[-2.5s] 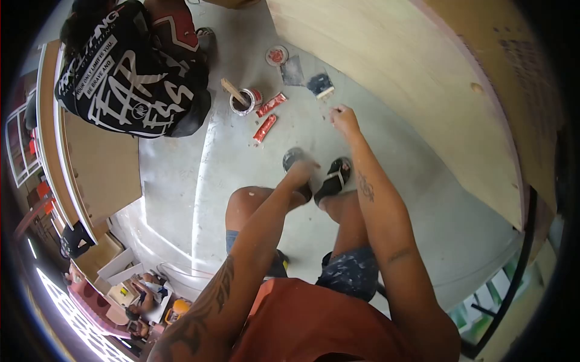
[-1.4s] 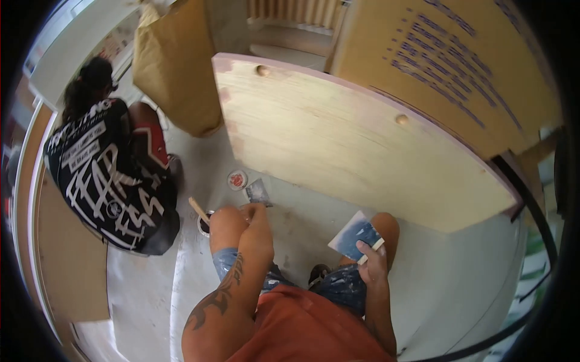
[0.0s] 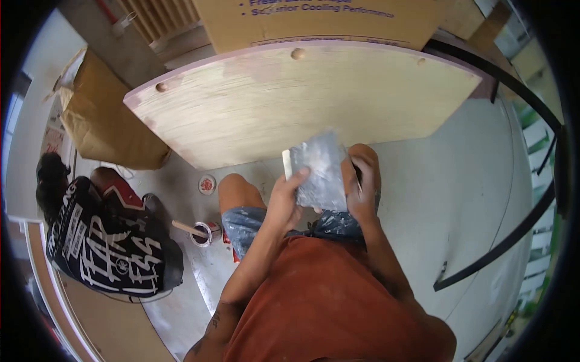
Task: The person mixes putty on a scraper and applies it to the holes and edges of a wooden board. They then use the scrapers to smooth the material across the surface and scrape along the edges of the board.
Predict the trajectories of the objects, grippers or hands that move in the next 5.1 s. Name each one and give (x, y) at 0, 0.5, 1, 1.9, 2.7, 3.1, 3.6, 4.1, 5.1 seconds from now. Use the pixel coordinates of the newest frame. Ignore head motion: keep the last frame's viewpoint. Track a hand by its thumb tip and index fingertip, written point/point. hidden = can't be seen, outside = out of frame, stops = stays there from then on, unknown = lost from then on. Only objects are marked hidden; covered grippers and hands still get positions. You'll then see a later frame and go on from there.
dark blue scraper: (356, 176) (359, 186) (352, 186) (365, 129) (283, 149) (331, 143) (303, 161) (368, 139) (304, 169)
silver metal scraper: (316, 171) (298, 171) (299, 178) (240, 182) (236, 162) (235, 165) (241, 156) (260, 166) (269, 176)
left hand: (306, 169)/(317, 170) (295, 171)/(306, 172) (295, 175)/(306, 174) (259, 192)/(267, 186) (253, 179)/(257, 183) (237, 168)/(247, 163) (241, 162)/(255, 163) (259, 167)/(273, 168) (272, 179)/(276, 174)
right hand: (343, 176)/(342, 165) (355, 170)/(349, 161) (349, 195)/(346, 193) (355, 137)/(347, 139) (293, 146)/(295, 149) (318, 157)/(316, 156) (315, 162)/(315, 163) (344, 146)/(343, 143) (308, 175)/(307, 166)

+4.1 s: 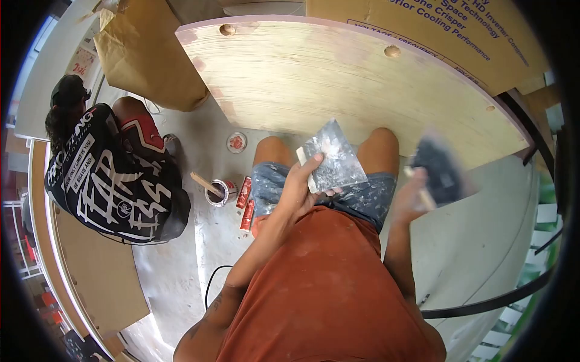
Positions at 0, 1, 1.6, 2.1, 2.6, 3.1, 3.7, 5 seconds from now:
dark blue scraper: (440, 172) (359, 170) (371, 188) (371, 186) (371, 184) (354, 167) (317, 178) (309, 160)
silver metal scraper: (332, 159) (333, 173) (350, 159) (352, 162) (353, 164) (334, 142) (284, 159) (299, 208)
left hand: (322, 155)/(333, 159) (329, 171)/(331, 165) (295, 172)/(298, 159) unknown
right hand: (412, 166)/(410, 161) (359, 176)/(360, 165) (376, 188)/(374, 180) unknown

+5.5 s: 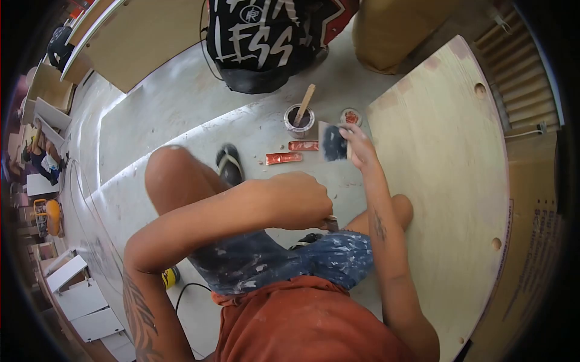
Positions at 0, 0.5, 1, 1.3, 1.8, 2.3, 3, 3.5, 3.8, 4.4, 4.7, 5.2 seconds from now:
dark blue scraper: (333, 142) (307, 119) (307, 136) (317, 139) (331, 161) (337, 168) (387, 173) (385, 202) (383, 200) (376, 183) (319, 147) (317, 175)
silver metal scraper: (330, 223) (280, 193) (280, 194) (270, 171) (256, 137) (247, 135) (287, 98) (288, 92) (283, 88) (253, 28) (293, 50) (311, 81)
wooden stir stick: (304, 104) (305, 91) (301, 108) (310, 113) (319, 125) (324, 132) (352, 102) (355, 114) (353, 116) (349, 116) (316, 111) hidden
left hand: (321, 223)/(310, 215) (257, 211)/(258, 212) (261, 220)/(263, 218) (267, 205)/(267, 204) (255, 137)/(250, 140) (248, 120)/(243, 127) (272, 74)/(287, 83) (278, 64)/(292, 74) (274, 59)/(283, 72) (244, 32)/(254, 21) (263, 56)/(283, 37) (292, 92)/(305, 89)
right hand: (341, 130)/(338, 127) (298, 92)/(306, 93) (298, 106)/(307, 111) (314, 109)/(317, 115) (335, 128)/(330, 129) (341, 134)/(337, 137) (406, 120)/(386, 107) (390, 157)/(396, 137) (391, 160)/(385, 139) (375, 136)/(374, 123) (317, 118)/(320, 119) (315, 159)/(316, 154)

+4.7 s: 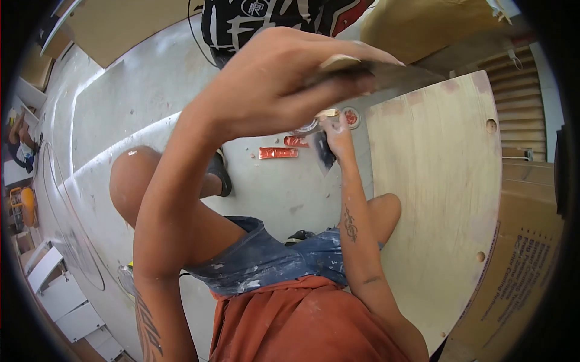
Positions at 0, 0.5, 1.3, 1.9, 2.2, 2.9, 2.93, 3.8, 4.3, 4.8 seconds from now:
dark blue scraper: (324, 150) (316, 176) hidden hidden (323, 153) (457, 171) (461, 176) (453, 304) (445, 279) (442, 269)
silver metal scraper: (390, 77) (390, 114) (380, 124) (383, 116) (349, 92) (399, 164) (402, 162) (437, 243) (442, 267) (450, 262)
left hand: (348, 69)/(376, 52) (366, 121)/(373, 117) (360, 134)/(361, 128) (366, 126)/(367, 118) (351, 79)/(343, 90) (405, 143)/(405, 150) (408, 145)/(406, 152) (442, 229)/(440, 227) (452, 256)/(449, 251) (458, 254)/(454, 253)
right hand: (327, 119)/(328, 120) (315, 160)/(316, 154) (276, 154)/(277, 142) (294, 161)/(294, 151) (328, 157)/(326, 148) (449, 198)/(451, 183) (453, 201)/(456, 186) (449, 309)/(464, 301) (435, 271)/(451, 270) (446, 274)/(444, 264)

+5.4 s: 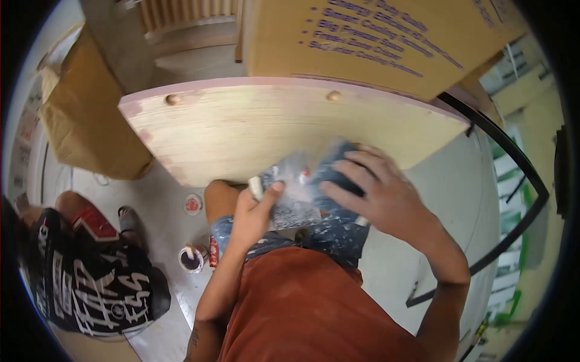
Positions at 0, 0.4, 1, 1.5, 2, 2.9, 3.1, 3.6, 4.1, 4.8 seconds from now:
dark blue scraper: (339, 176) (344, 180) (393, 181) (410, 166) (363, 178) (328, 177) (362, 163) (367, 157) (355, 171) (330, 167)
silver metal scraper: (288, 192) (288, 184) (308, 171) (322, 189) (317, 189) (298, 192) (277, 188) (300, 207) (299, 190) (286, 181)
left hand: (280, 183)/(287, 185) (282, 175)/(285, 171) (290, 167)/(298, 163) (309, 184)/(314, 181) (307, 180)/(315, 176) (284, 183)/(292, 175) (264, 182)/(267, 173) (300, 212)/(299, 197) (290, 186)/(293, 173) (278, 177)/(284, 177)
right hand: (351, 201)/(328, 191) (355, 203)/(337, 193) (393, 185)/(392, 170) (410, 172)/(409, 158) (375, 191)/(360, 180) (320, 193)/(327, 173) (360, 170)/(363, 154) (374, 162)/(372, 153) (344, 185)/(348, 161) (344, 190)/(329, 181)

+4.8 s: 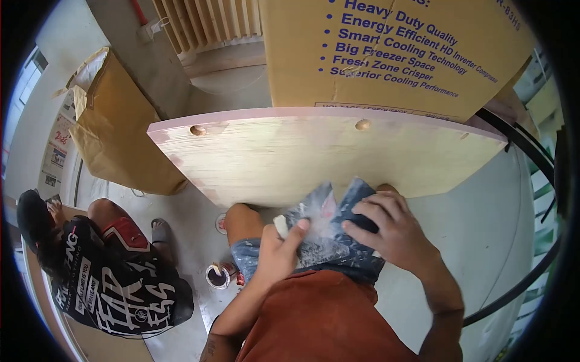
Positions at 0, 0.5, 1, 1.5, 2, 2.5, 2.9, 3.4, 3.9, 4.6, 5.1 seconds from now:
dark blue scraper: (357, 215) (393, 201) (395, 187) (371, 210) (364, 208) (325, 252) (376, 214) (385, 199) (327, 228) (304, 244) (335, 219)
silver metal scraper: (311, 226) (314, 216) (314, 231) (311, 228) (280, 229) (303, 231) (277, 207) (289, 232) (289, 232) (273, 230) (278, 201)
left hand: (303, 222)/(310, 220) (295, 208)/(306, 201) (302, 228)/(306, 224) (301, 219)/(306, 212) (275, 219)/(287, 217) (291, 219)/(306, 210) (262, 205)/(277, 197) (278, 227)/(291, 221) (280, 221)/(292, 218) (257, 219)/(273, 208) (270, 220)/(272, 192)
right hand: (370, 239)/(354, 231) (387, 211)/(393, 192) (407, 186)/(397, 171) (378, 228)/(366, 217) (372, 228)/(357, 218) (326, 265)/(328, 262) (375, 222)/(377, 204) (368, 214)/(370, 188) (349, 242)/(335, 233) (304, 257)/(300, 244) (355, 242)/(351, 198)

